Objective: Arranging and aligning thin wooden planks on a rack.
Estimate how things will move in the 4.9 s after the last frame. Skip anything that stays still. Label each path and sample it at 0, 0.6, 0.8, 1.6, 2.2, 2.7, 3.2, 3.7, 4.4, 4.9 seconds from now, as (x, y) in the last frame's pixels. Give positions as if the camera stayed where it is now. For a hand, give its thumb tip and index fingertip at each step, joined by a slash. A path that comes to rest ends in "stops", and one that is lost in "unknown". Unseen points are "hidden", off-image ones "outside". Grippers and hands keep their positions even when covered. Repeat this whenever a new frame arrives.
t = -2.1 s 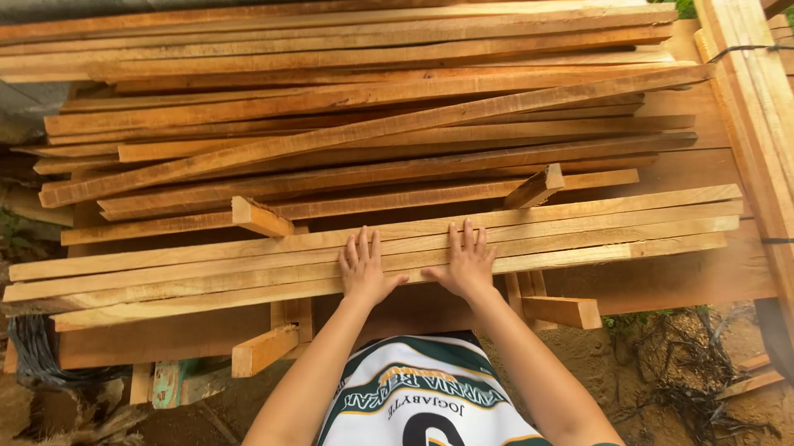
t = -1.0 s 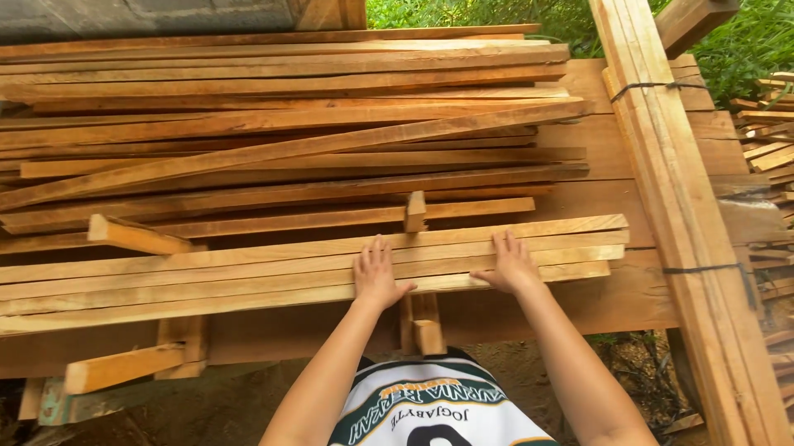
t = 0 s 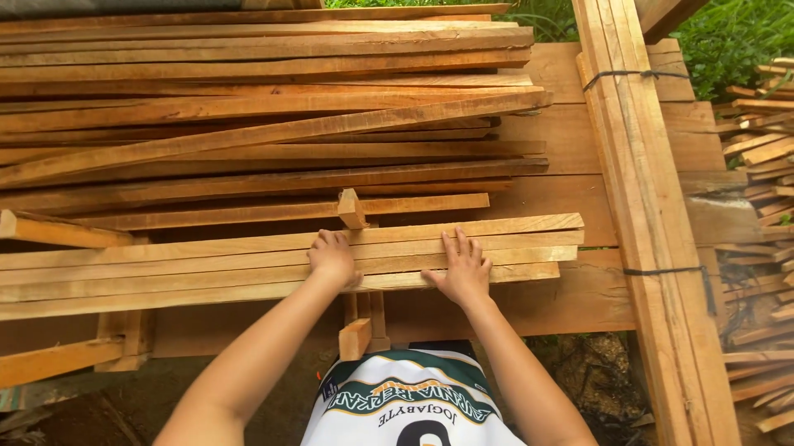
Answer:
thin pale wooden plank: (261, 245) (261, 245) (324, 240) (340, 236) stops
thin pale wooden plank: (261, 261) (298, 253) (306, 258) (327, 255) (342, 251) stops
thin pale wooden plank: (261, 276) (298, 269) (306, 274) (328, 271) (339, 266) stops
thin pale wooden plank: (261, 292) (261, 292) (261, 292) (261, 292) (341, 281) (328, 283) (337, 285) stops
left hand: (360, 274)/(334, 233) (469, 287)/(460, 225) (469, 291)/(460, 228) (483, 288)/(463, 230) (484, 284)/(464, 232) (481, 285)/(463, 232) (469, 285)/(463, 234) (473, 289)/(465, 234) (472, 287)/(462, 232) (470, 284)/(457, 229)
right hand: (426, 275)/(445, 235) (553, 237)/(584, 221) (562, 227)/(583, 217) (549, 219)/(559, 219) (557, 247)/(558, 246) (542, 267)/(549, 258) (567, 258)/(566, 255) (544, 255)/(541, 252) (556, 233)/(555, 233) (559, 214)/(574, 215)

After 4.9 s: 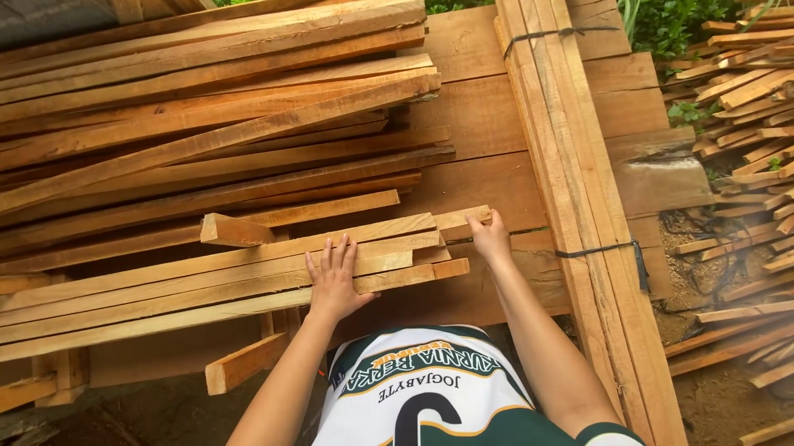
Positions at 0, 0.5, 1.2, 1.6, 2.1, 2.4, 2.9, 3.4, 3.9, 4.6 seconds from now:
thin pale wooden plank: (230, 307) (230, 307) (230, 307) (230, 307) (230, 307) (230, 307) (230, 307) (230, 307) (230, 307) (252, 308)
left hand: (373, 298)/(354, 243) (378, 297)/(351, 242) (375, 300)/(356, 239) (372, 298)/(362, 232) (404, 289)/(401, 226) (408, 291)/(402, 227) (408, 292)/(390, 233) (402, 297)/(383, 240) (401, 296)/(382, 239) (395, 298)/(383, 239)
right hand: (462, 216)/(489, 212) (454, 222)/(467, 213) (447, 246)/(435, 237) (447, 252)/(440, 249) (482, 241)/(469, 236) (506, 217)/(512, 200) (461, 230)/(472, 215) (474, 237)/(489, 236) (508, 252)/(518, 249) (486, 268)/(479, 258)

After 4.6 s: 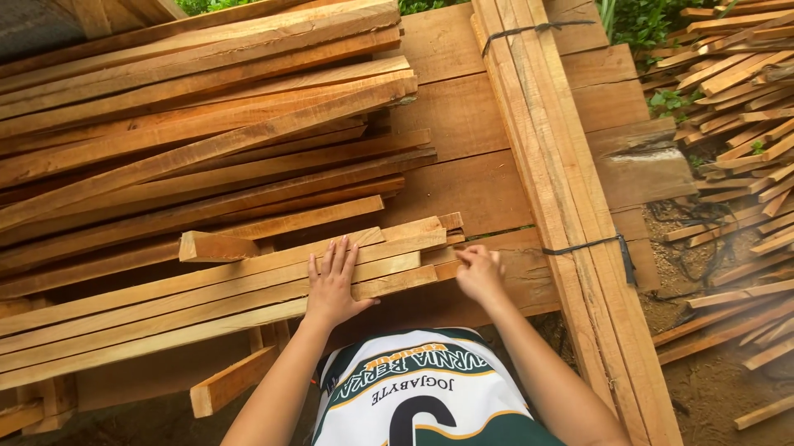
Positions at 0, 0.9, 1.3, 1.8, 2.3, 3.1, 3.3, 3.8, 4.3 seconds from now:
right hand: (463, 269)/(457, 258) (448, 210)/(445, 222) (454, 211)/(456, 216) (449, 240)/(468, 209) (460, 236)/(467, 210) (463, 215)/(460, 212) (464, 215)/(463, 213) (456, 250)/(474, 215) (464, 250)/(472, 218)

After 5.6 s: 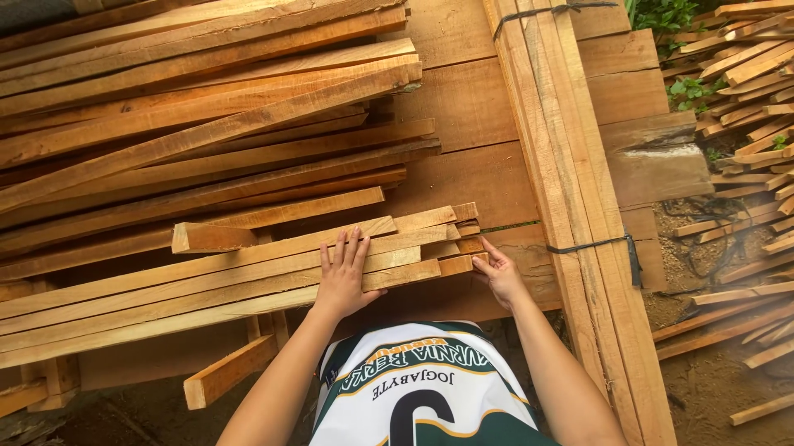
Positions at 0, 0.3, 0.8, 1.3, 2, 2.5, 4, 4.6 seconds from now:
right hand: (476, 260)/(484, 236) (512, 212)/(488, 215) (493, 190)/(476, 212) (480, 202)/(480, 219) (451, 220)/(447, 202) (486, 214)/(485, 196) (476, 174)/(455, 196) (458, 238)/(467, 227)

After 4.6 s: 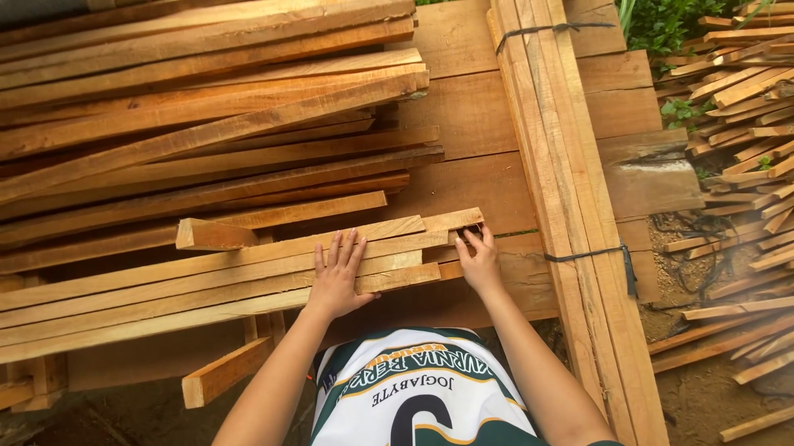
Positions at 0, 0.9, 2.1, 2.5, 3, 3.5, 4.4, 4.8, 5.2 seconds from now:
right hand: (455, 242)/(463, 232) (444, 245)/(458, 235) (451, 236)/(470, 226) (480, 228)/(493, 221) (480, 188)/(455, 200) (501, 213)/(494, 220) (441, 252)/(454, 250) (441, 253)/(459, 246) (449, 250)/(463, 246)

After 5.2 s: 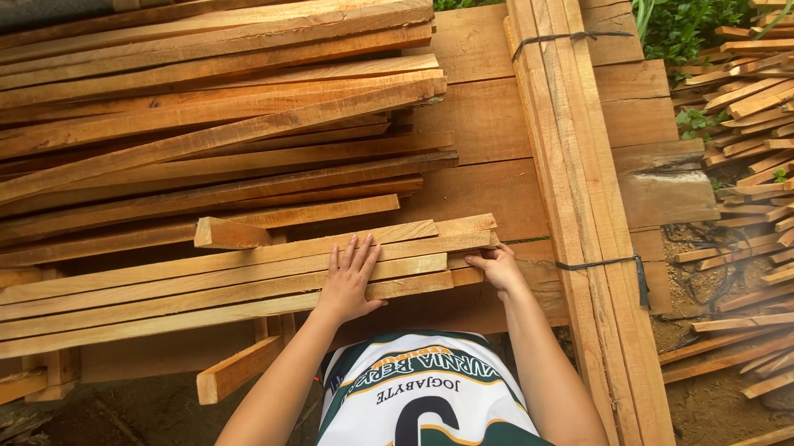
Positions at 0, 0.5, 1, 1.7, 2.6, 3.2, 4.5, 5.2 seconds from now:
thin pale wooden plank: (230, 292) (230, 292) (230, 292) (230, 292) (230, 292) (247, 288) stops
right hand: (464, 261)/(478, 256) (528, 234)/(520, 239) (495, 244)/(500, 245) (449, 261)/(469, 261) (456, 265)/(472, 260) (500, 258)/(505, 253) (499, 257)/(506, 249) (511, 250)/(515, 244)

